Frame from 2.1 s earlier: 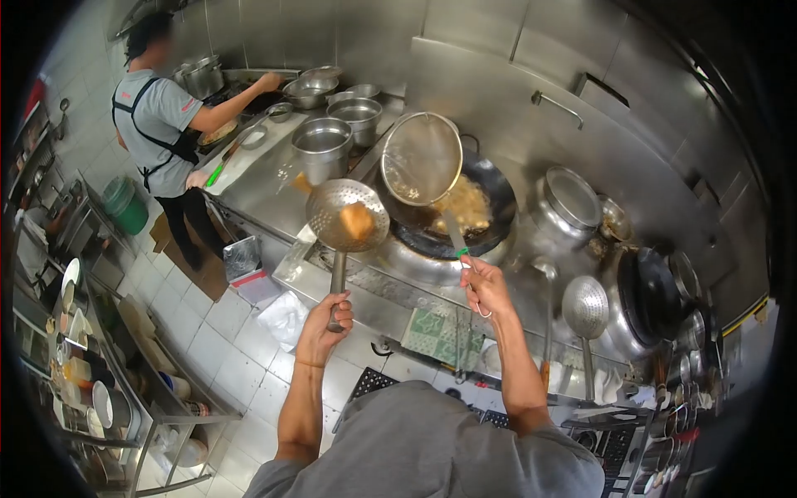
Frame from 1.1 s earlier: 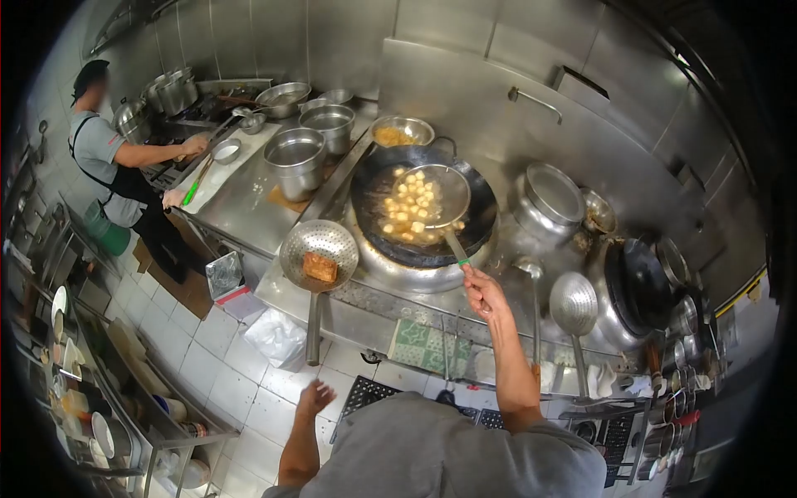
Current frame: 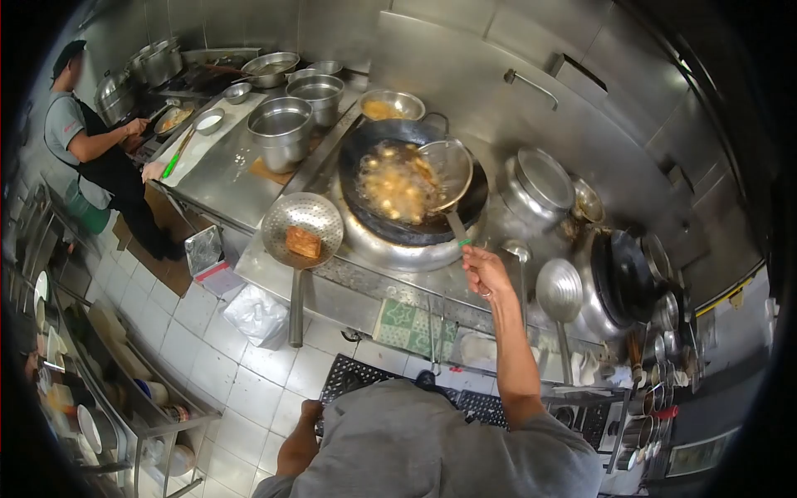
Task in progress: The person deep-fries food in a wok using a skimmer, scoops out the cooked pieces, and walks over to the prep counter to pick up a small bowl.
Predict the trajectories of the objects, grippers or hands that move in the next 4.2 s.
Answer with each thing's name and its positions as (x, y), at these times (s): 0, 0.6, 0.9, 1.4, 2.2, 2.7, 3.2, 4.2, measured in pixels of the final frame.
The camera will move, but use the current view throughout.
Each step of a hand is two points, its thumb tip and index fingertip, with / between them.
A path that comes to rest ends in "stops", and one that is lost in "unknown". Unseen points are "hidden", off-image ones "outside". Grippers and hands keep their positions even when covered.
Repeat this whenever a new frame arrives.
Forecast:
mesh skimmer with green-banded handle: (440, 177) (415, 168) (435, 150) (463, 177) (615, 167) (588, 193) (444, 133) (416, 181)
left hand: (321, 410)/(318, 411) (324, 419)/(321, 418) (338, 415)/(332, 417) (341, 422)/(337, 426) (357, 417)/(353, 417) (371, 438)/(366, 435) (353, 409)/(350, 413) (347, 316)/(345, 318)
right hand: (468, 256)/(465, 250) (460, 278)/(457, 263) (480, 267)/(476, 253) (495, 254)/(490, 250) (598, 220)/(598, 210) (582, 239)/(585, 230) (513, 249)/(516, 230) (451, 334)/(442, 327)

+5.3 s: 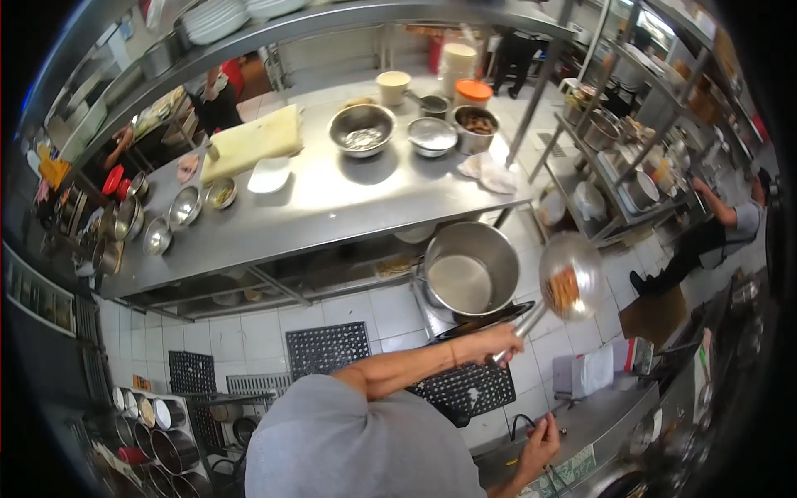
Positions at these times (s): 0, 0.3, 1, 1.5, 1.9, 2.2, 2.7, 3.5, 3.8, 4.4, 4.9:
perforated steel strainer ladle: (570, 276) (458, 148) (310, 97) (550, 200) (626, 388) (640, 430) (645, 439) stops
browned slab of fried meat: (563, 289) (460, 163) (363, 137) (363, 137) hidden hidden hidden hidden hidden hidden hidden
left hand: (522, 346)/(517, 343) (441, 242)/(436, 238) (338, 159)/(325, 154) (499, 278)/(498, 279) (573, 406)/(571, 405) (604, 439)/(603, 439) (629, 432)/(625, 436) (542, 365)/(542, 360) (535, 348)/(532, 347) (552, 363)/(549, 364) (521, 353)/(522, 351)
right hand: (545, 424)/(549, 415) (513, 406)/(518, 397) (488, 409)/(492, 402) (512, 423)/(517, 417) (557, 472)/(561, 468) outside outside outside outside outside outside

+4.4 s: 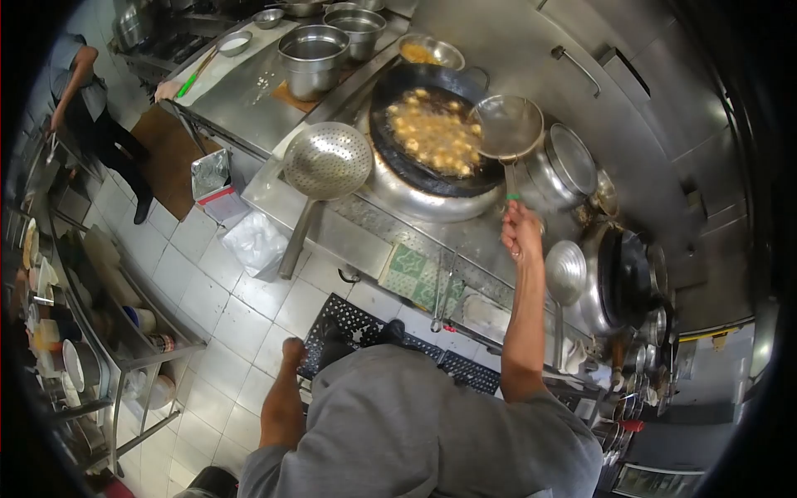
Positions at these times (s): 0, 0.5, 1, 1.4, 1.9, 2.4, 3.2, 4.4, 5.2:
mesh skimmer with green-banded handle: (506, 129) (514, 130) (451, 138) (448, 110) (440, 93) (515, 108) (444, 113) (463, 140) (443, 92)
batch of golden fried cubes: (433, 132) (433, 132) (425, 127) (441, 135) (463, 149) (463, 149) (465, 137) (476, 150) (473, 147)
left hand: (300, 341)/(302, 343) (315, 373)/(312, 373) (320, 366)/(318, 367) stops
right hand: (513, 209)/(508, 202) (518, 225)/(514, 216) (488, 223)/(479, 211) (478, 238)/(477, 218) (483, 240)/(481, 220) (517, 208)/(520, 193) (476, 207)/(470, 196) (486, 221)/(483, 209) (479, 233)/(477, 210)

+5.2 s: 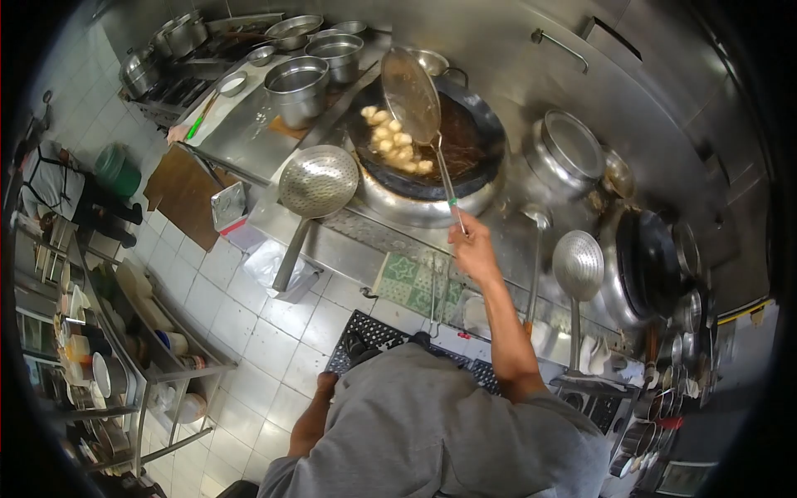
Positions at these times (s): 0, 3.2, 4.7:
mesh skimmer with green-banded handle: (411, 98) (418, 132) (427, 108)
batch of golden fried cubes: (394, 141) (384, 141) (368, 138)
left hand: (334, 375)/(336, 377) (103, 381)/(101, 366) (317, 360)/(316, 359)
right hand: (455, 230)/(452, 208) (437, 227)/(435, 212) (462, 186)/(463, 168)

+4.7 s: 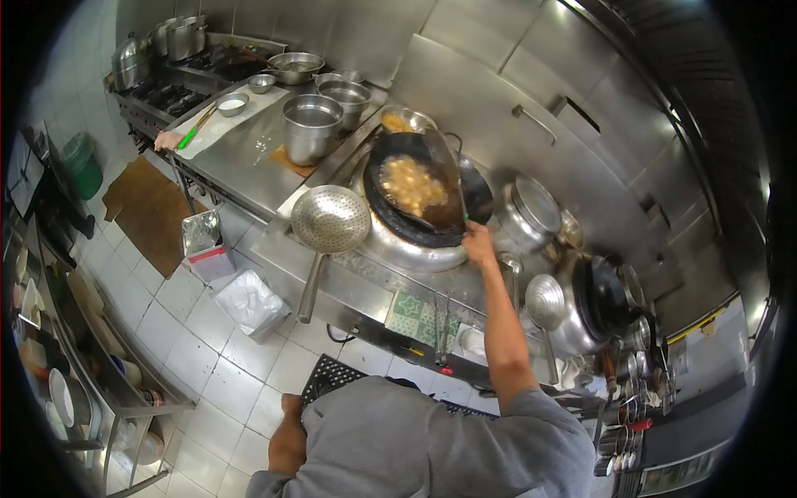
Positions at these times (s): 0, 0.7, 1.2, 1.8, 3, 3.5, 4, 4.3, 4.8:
mesh skimmer with green-banded handle: (446, 168) (479, 156) (453, 199) (434, 185) (455, 162) (500, 158) (483, 173) (448, 180) (433, 156)
left hand: (301, 401)/(299, 400) (320, 408)/(322, 415) (312, 419)/(312, 422) (311, 415)/(308, 414) (405, 371)/(405, 370) (443, 358)/(441, 358) (388, 377)/(379, 378) (338, 406)/(327, 409) (319, 397)/(313, 399)
right hand: (469, 235)/(469, 221) (488, 248)/(492, 233) (479, 258)/(477, 251) (457, 264)/(455, 255) (487, 270)/(486, 254) (521, 257)/(520, 244) (504, 244)/(500, 236) (474, 246)/(471, 239) (453, 257)/(452, 243)

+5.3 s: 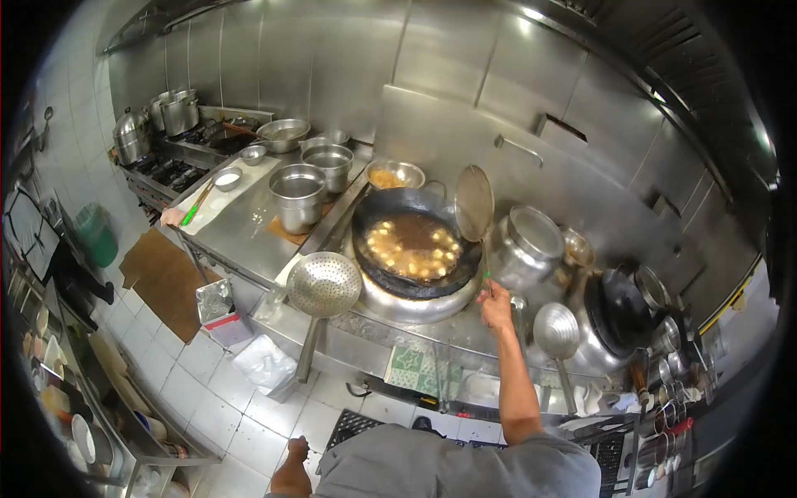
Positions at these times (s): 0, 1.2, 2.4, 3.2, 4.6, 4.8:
mesh skimmer with green-banded handle: (473, 205) (422, 238) (352, 226) (456, 221) (358, 231) (349, 232)
batch of golden fried cubes: (412, 249) (405, 237) (325, 273) (328, 289) stops
left hand: (308, 455)/(304, 449) (339, 351)/(344, 352) (345, 335)/(344, 339) (339, 352)/(338, 354) (342, 358)/(339, 362) (343, 357)/(341, 360)
right hand: (484, 292)/(486, 279) (449, 304)/(445, 294) (431, 324)/(422, 304) (485, 295)/(481, 284) (442, 319)/(431, 305) (431, 325)/(422, 310)

